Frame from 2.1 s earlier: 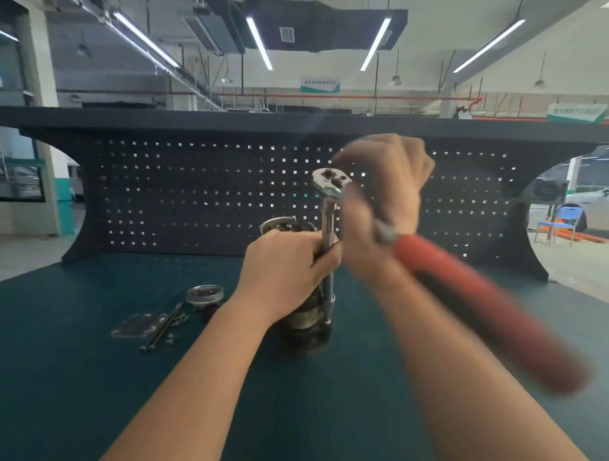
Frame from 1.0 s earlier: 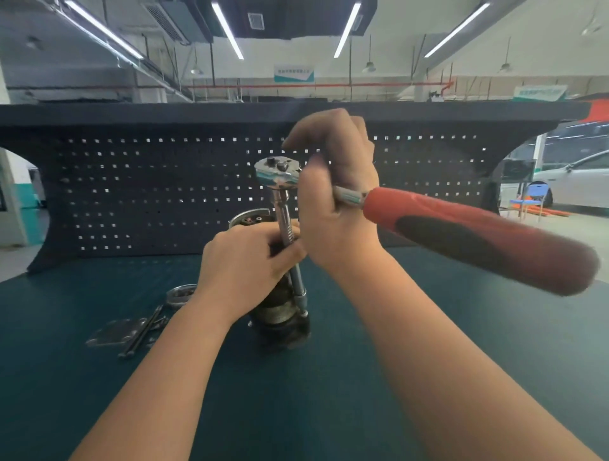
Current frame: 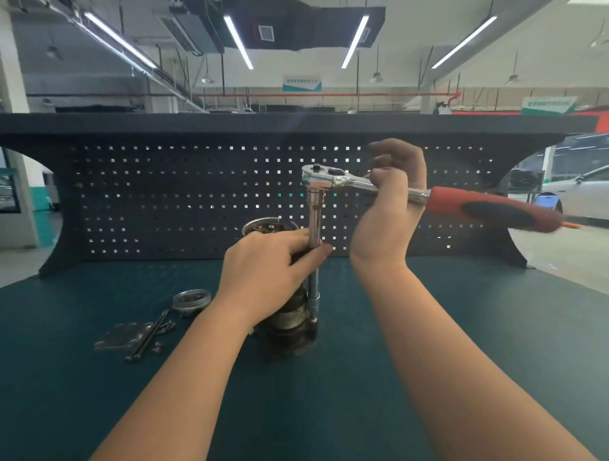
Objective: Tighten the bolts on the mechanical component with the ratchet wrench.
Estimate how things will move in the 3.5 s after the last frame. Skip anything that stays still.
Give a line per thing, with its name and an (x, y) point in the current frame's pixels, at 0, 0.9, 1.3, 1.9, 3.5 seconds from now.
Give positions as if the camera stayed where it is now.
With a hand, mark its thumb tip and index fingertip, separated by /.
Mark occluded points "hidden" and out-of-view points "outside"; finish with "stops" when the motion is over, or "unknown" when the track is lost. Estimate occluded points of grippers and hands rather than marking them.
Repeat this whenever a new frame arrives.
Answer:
red-handled ratchet wrench: (433, 200) (435, 197) (357, 238) (347, 256) (244, 236)
chrome extension bar: (314, 242) (318, 239) (316, 277) (314, 286) hidden
cylindrical starter motor: (284, 293) (285, 292) (286, 291) (284, 291) (289, 308)
left hand: (329, 235)/(328, 236) (342, 242)/(333, 235) (301, 252)/(293, 263) (294, 240)/(290, 238) (287, 249)/(296, 248)
right hand: (375, 171)/(369, 151) (372, 172)/(376, 136) (299, 170)/(291, 139) (304, 199)/(277, 168) (295, 195)/(265, 142)

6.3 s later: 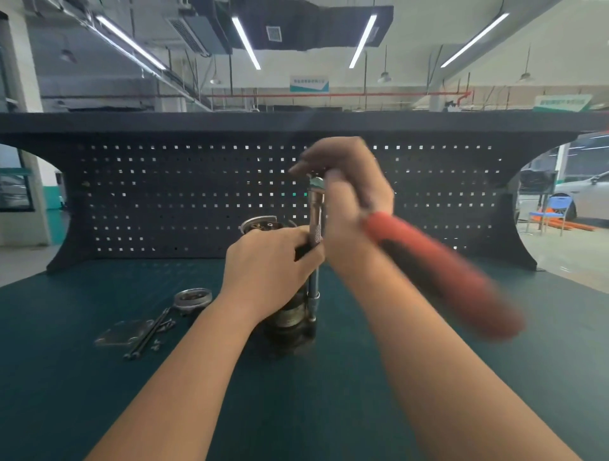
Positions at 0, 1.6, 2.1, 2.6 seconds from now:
red-handled ratchet wrench: (379, 226) hidden (381, 207) (370, 240)
small socket bit: (312, 306) hidden (306, 307) (298, 309)

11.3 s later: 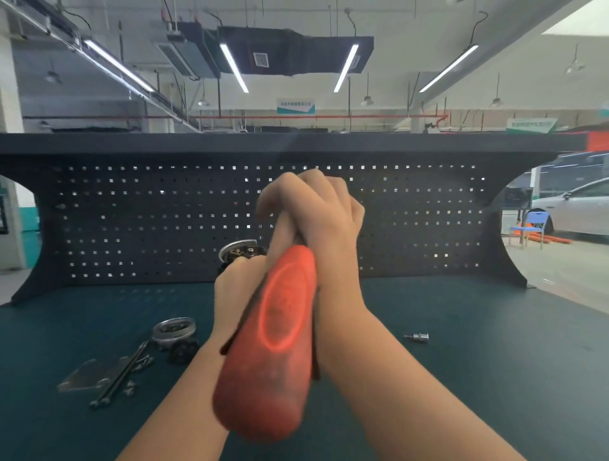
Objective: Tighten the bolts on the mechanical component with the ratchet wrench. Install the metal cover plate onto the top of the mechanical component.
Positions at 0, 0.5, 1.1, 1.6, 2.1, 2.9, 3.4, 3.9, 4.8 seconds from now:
red-handled ratchet wrench: hidden (433, 221) (433, 223) (386, 254) (435, 219) (500, 216) (424, 271) hidden hidden
chrome extension bar: hidden (309, 266) (306, 266) (306, 272) (311, 265) (374, 252) (349, 292) hidden hidden
small socket bit: hidden (304, 336) (301, 340) (300, 340) (302, 337) (348, 328) (346, 326) hidden hidden

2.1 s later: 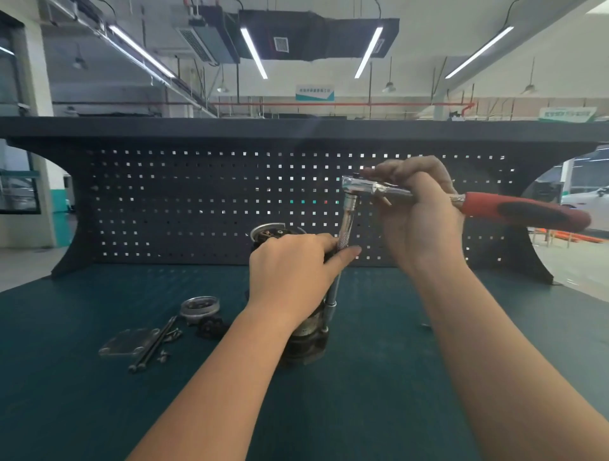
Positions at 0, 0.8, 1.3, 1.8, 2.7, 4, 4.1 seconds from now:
red-handled ratchet wrench: (470, 204) (536, 205) (448, 260) hidden hidden (479, 352) (479, 352)
chrome extension bar: (341, 247) (401, 238) (372, 277) hidden hidden (394, 326) (394, 326)
small socket bit: (328, 316) (371, 312) (366, 311) hidden hidden hidden (346, 288)
cylindrical starter motor: (298, 298) (296, 297) (295, 296) hidden hidden (297, 323) (295, 327)
left hand: (359, 245)/(338, 246) (356, 264)/(322, 222) (332, 263)/(319, 242) unknown
right hand: (387, 185)/(402, 176) (459, 171)/(462, 172) (413, 234)/(400, 243) unknown

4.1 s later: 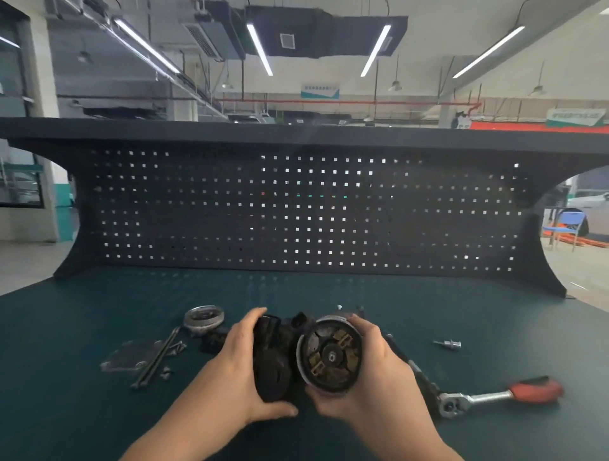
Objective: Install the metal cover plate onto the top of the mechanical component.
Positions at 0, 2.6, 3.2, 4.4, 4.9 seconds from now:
red-handled ratchet wrench: (507, 394) (480, 442) (448, 383) (435, 313) (459, 318)
chrome extension bar: (413, 366) (349, 342) (295, 282) (399, 313) (472, 358)
small socket bit: (362, 313) hidden (282, 361) hidden hidden
cylindrical starter motor: (306, 355) (332, 362) stops
left hand: (304, 426)/(269, 303) (331, 353)/(317, 363) (299, 310)/(317, 347) (393, 370)/(416, 374) (319, 302)/(303, 309)
right hand: (297, 405)/(334, 319) (443, 299)/(439, 343) (475, 272)/(452, 304) (428, 255)/(429, 260) (460, 323)/(455, 320)

